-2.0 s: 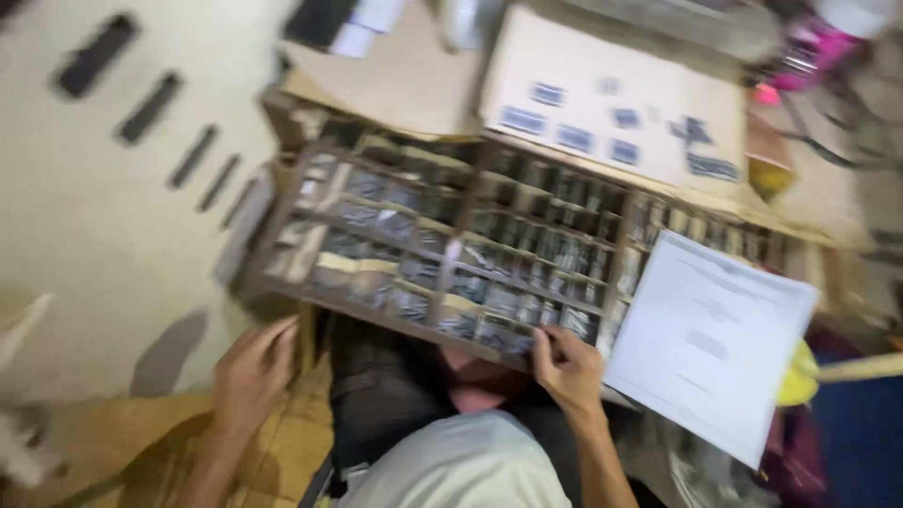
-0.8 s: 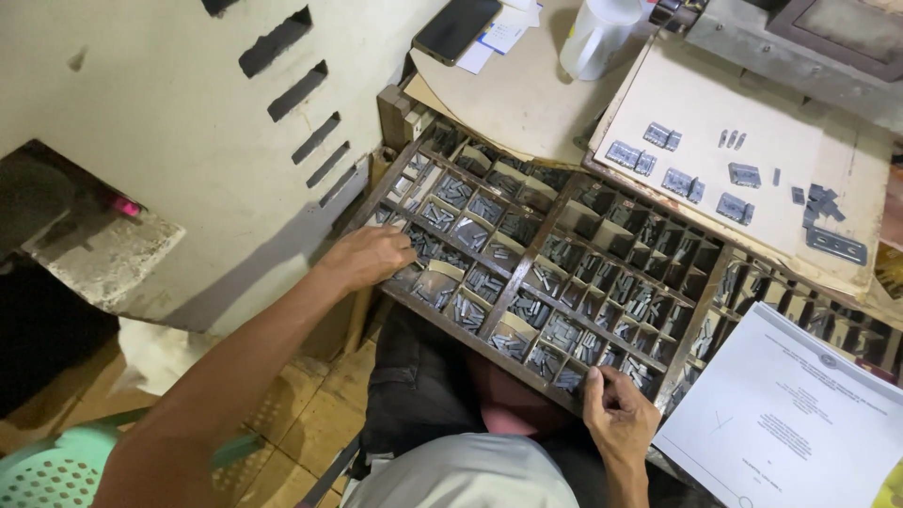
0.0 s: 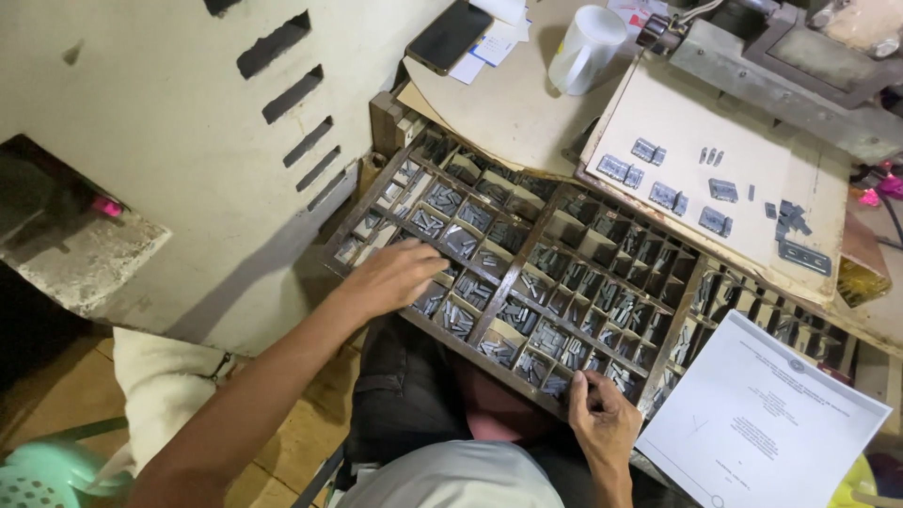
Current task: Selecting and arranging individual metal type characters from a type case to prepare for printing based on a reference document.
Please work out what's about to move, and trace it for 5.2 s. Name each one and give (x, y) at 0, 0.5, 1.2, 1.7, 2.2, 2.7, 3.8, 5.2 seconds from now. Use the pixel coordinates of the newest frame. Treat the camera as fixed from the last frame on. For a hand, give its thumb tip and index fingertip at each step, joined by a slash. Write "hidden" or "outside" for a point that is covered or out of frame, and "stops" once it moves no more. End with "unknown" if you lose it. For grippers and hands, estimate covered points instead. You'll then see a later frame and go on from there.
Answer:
left hand: (420, 278)/(443, 264) (427, 278)/(442, 288) (426, 267)/(441, 287) (426, 264)/(436, 281) (430, 275)/(427, 287) (427, 279)/(435, 289) (430, 277)/(431, 286) (421, 281)/(422, 280)

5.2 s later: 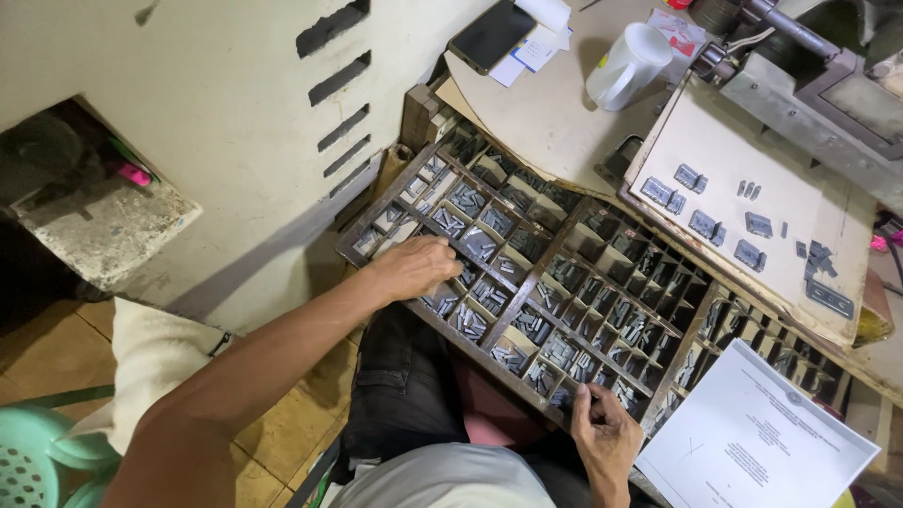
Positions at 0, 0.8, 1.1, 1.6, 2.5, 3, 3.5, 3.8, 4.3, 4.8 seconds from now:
left hand: (437, 281)/(438, 279) (435, 282)/(446, 265) (433, 272)/(443, 261) (408, 268)/(427, 256) (419, 272)/(432, 250) (415, 279)/(421, 265) (407, 264)/(411, 265) (412, 269)/(424, 257) (408, 267)/(422, 266) (411, 260)/(426, 249)

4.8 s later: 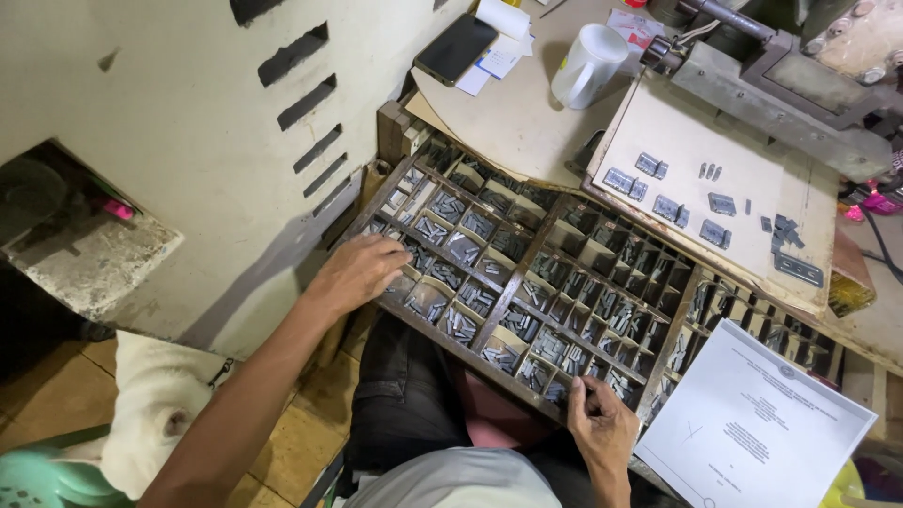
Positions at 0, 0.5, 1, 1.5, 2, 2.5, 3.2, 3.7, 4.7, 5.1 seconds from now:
left hand: (397, 270)/(410, 259) (476, 302)/(463, 309) (473, 297)/(454, 305) (474, 296)/(453, 306) (480, 295)/(455, 308) (478, 296)/(456, 308) (465, 299)/(448, 306) (474, 296)/(451, 309) (472, 299)/(462, 304) (472, 304)/(465, 307)
right hand: (575, 383)/(578, 381) (584, 385)/(580, 386) (604, 390)/(598, 389) (612, 391)/(603, 393) (608, 391)/(600, 392) (609, 390)/(600, 391) (612, 392)/(602, 393) (613, 393)/(602, 395) (602, 393)/(595, 391) (602, 392)/(595, 391)

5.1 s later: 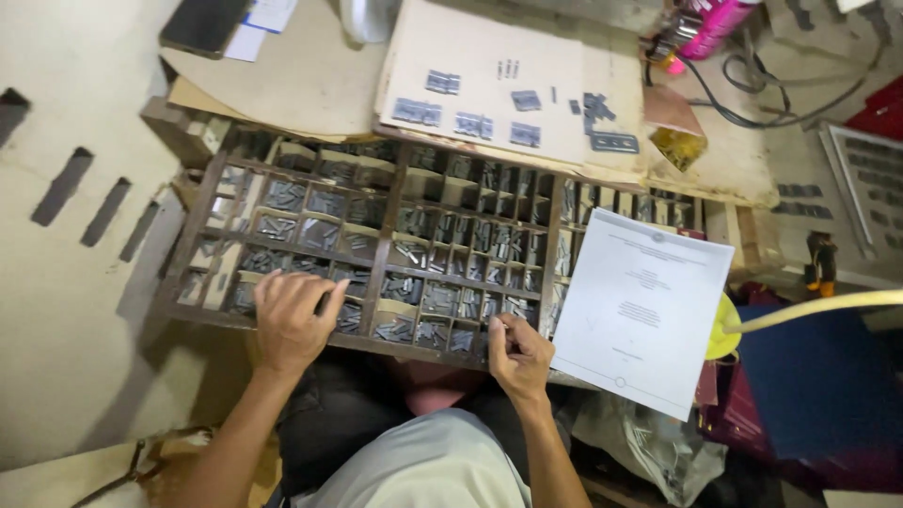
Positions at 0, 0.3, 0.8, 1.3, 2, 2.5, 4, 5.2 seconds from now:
left hand: (342, 284)/(333, 291) (341, 283)/(330, 290) (337, 283)/(325, 288) (336, 280)/(323, 293) (332, 281)/(317, 293) (329, 287)/(318, 292) (323, 287)/(314, 295) (326, 288)/(311, 296)
right hand: (498, 321)/(492, 322) (481, 317)/(479, 318) (442, 272)/(439, 264) (436, 264)/(442, 279) (448, 266)/(442, 271) (442, 271)/(446, 275) (448, 279)/(450, 274) (460, 298)/(463, 300)

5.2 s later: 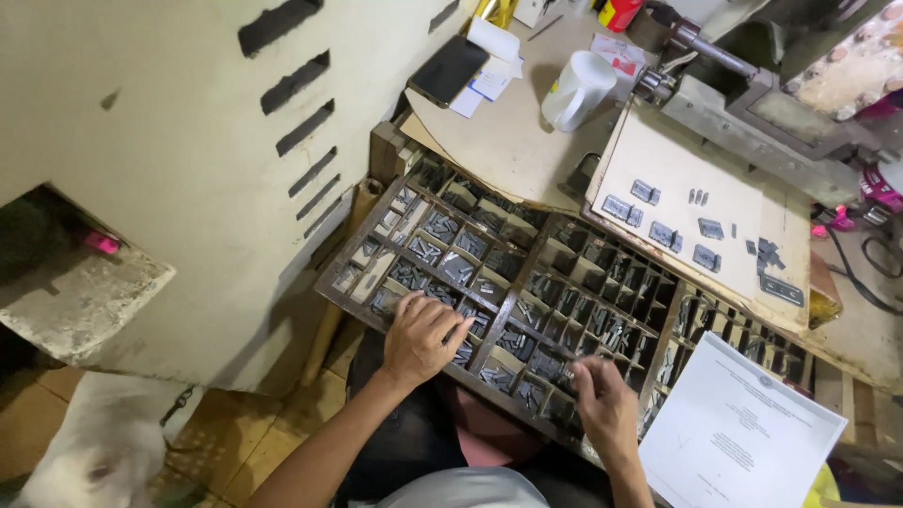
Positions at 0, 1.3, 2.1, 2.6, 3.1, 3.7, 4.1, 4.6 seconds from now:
thin metal type piece: (571, 361) (593, 396) (597, 410) (588, 407) hidden hidden hidden hidden
left hand: (472, 320)/(457, 322) (472, 324)/(463, 326) (587, 425)/(593, 421) (558, 436)/(578, 414) (537, 382)/(550, 366) (523, 377)/(538, 362) (540, 423)/(561, 399) (507, 346)/(527, 328)
right hand: (578, 370)/(578, 372) (588, 396)/(604, 385) (613, 426)/(603, 414) (594, 424)/(579, 424) (615, 415)/(605, 409) (588, 404)/(583, 403) (555, 415)/(551, 410) (564, 335)/(566, 330)

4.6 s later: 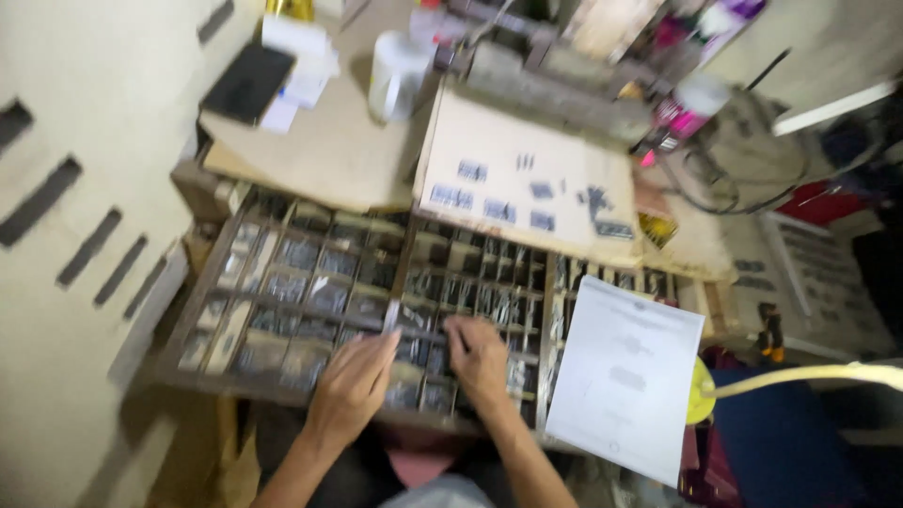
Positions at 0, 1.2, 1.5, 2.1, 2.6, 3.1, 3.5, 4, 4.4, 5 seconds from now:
small flat metal spacer: hidden hidden hidden hidden hidden (617, 198) (612, 199) (610, 196) (521, 213) hidden
right hand: (449, 326)/(450, 320) (522, 165)/(514, 116) (557, 171)/(559, 184) (522, 180)/(532, 180) (613, 201)/(607, 197) (620, 202)/(612, 203) (628, 195)/(620, 183) (615, 197)/(606, 202) (565, 177)/(552, 178) (516, 221)/(516, 208)

